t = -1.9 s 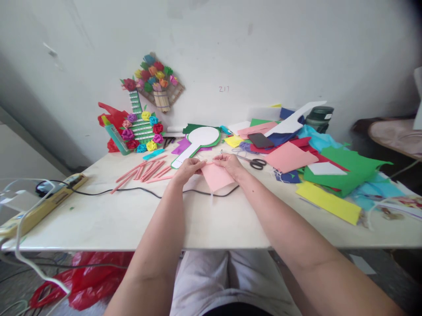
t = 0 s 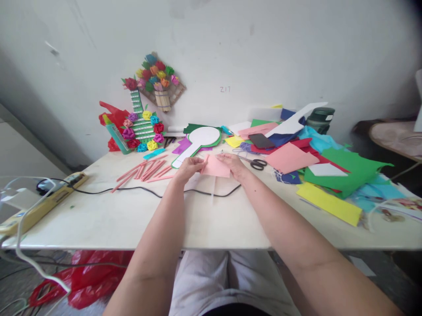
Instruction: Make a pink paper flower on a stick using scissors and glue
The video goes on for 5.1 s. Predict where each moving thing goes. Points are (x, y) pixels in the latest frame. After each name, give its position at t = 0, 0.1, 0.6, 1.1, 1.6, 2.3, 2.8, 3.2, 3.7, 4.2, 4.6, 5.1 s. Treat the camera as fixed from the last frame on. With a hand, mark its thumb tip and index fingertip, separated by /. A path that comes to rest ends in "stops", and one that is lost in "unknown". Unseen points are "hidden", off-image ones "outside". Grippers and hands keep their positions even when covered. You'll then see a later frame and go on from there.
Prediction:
pink paper sheet with rolled edge: (215, 167) (215, 165) (213, 162) (217, 166) (220, 173) (221, 174) (221, 174) (221, 172) (210, 159) stops
white hot glue gun: hidden hidden hidden hidden hidden hidden hidden (216, 175) (216, 175) (227, 162) (238, 144) (248, 142)
left hand: (208, 164)/(205, 167) (208, 163)/(205, 166) (208, 161)/(204, 164) (212, 164)/(206, 165) (215, 167)/(210, 169) (215, 169)/(214, 170) (215, 169)/(212, 170) (212, 169)/(210, 169) (200, 159)/(198, 161) stops
right hand: (216, 157)/(216, 157) (214, 160)/(216, 161) (214, 161)/(221, 161) (218, 157)/(220, 151) (214, 160)/(216, 161) (214, 161)/(216, 164) (214, 162)/(216, 164) (217, 156)/(216, 159) (232, 160)/(230, 158) (230, 165)/(231, 158) (232, 151)/(236, 150) (235, 143)/(237, 150)

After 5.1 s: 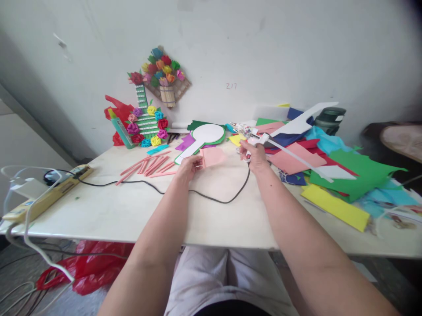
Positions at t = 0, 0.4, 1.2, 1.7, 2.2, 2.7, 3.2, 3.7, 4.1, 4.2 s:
white hot glue gun: (255, 140) (234, 150) (231, 151) (231, 151) (234, 150) (232, 151) (230, 152) (228, 154) stops
right hand: (240, 141)/(242, 148) (225, 157)/(227, 163) (222, 159)/(228, 165) (221, 159)/(229, 163) (223, 157)/(231, 161) (222, 158)/(231, 162) (221, 161)/(229, 164) (220, 163)/(229, 165) stops

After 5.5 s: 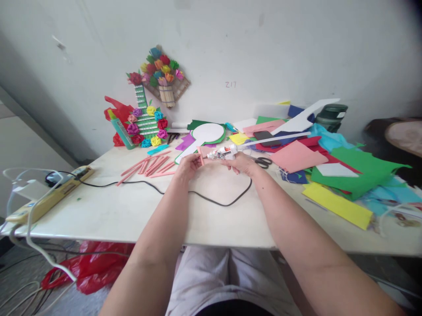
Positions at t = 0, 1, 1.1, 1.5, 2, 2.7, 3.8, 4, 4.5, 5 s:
pink paper sheet with rolled edge: (206, 154) (206, 153) (204, 153) (204, 152) (197, 149) (208, 150) (217, 145) stops
white hot glue gun: (226, 154) (226, 154) (225, 154) (225, 154) (230, 149) (227, 158) (238, 161) stops
left hand: (199, 156)/(199, 155) (199, 156)/(199, 155) (198, 155)/(197, 154) (196, 154)/(196, 153) (189, 151)/(188, 150) (196, 152)/(195, 151) (204, 152)/(204, 153) (207, 152)/(205, 153) (211, 152)/(209, 152) (210, 152)/(210, 154)
right hand: (219, 163)/(226, 165) (219, 162)/(227, 164) (220, 163)/(228, 165) (220, 165)/(230, 166) (225, 159)/(230, 159) (231, 161)/(232, 156) (208, 161)/(210, 162) (210, 158)/(212, 161) (213, 156)/(214, 160) unknown

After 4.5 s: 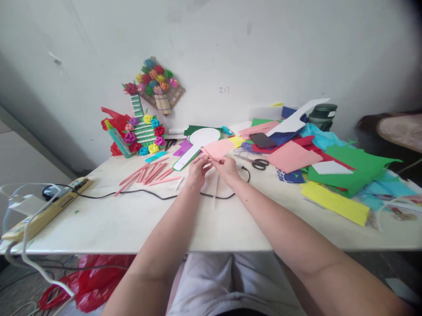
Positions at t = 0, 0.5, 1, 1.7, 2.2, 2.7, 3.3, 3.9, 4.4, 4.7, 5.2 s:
left hand: (208, 157)/(207, 157) (207, 157)/(207, 159) (207, 156)/(207, 160) (202, 155)/(200, 158) (204, 156)/(204, 160) (201, 154)/(199, 159) (200, 154)/(198, 159) (201, 154)/(200, 159) (204, 156)/(204, 160) (209, 158)/(208, 162) (205, 156)/(206, 161)

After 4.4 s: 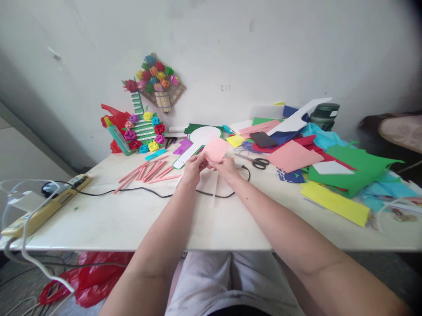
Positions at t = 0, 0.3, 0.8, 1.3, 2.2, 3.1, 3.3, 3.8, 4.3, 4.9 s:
black-handled scissors: (256, 162) (256, 162) (256, 162) (256, 162) (256, 162) (256, 162) (256, 162) (256, 162) (256, 162) (248, 156)
right hand: (207, 162)/(209, 164) (207, 162)/(210, 164) (206, 161)/(208, 163) (211, 156)/(208, 164) (209, 158)/(208, 165) (209, 159)/(213, 165) (209, 159)/(212, 165) (220, 154)/(218, 160) (250, 159)/(256, 155) (246, 159)/(251, 156)

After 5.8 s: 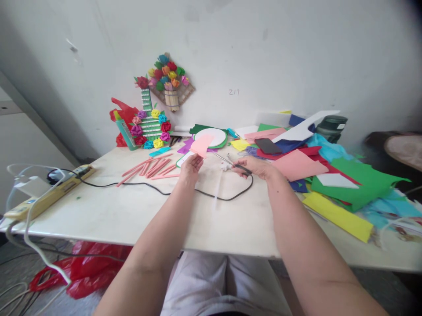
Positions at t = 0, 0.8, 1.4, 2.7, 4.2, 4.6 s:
right hand: (231, 171)/(233, 171) (222, 170)/(226, 173) stops

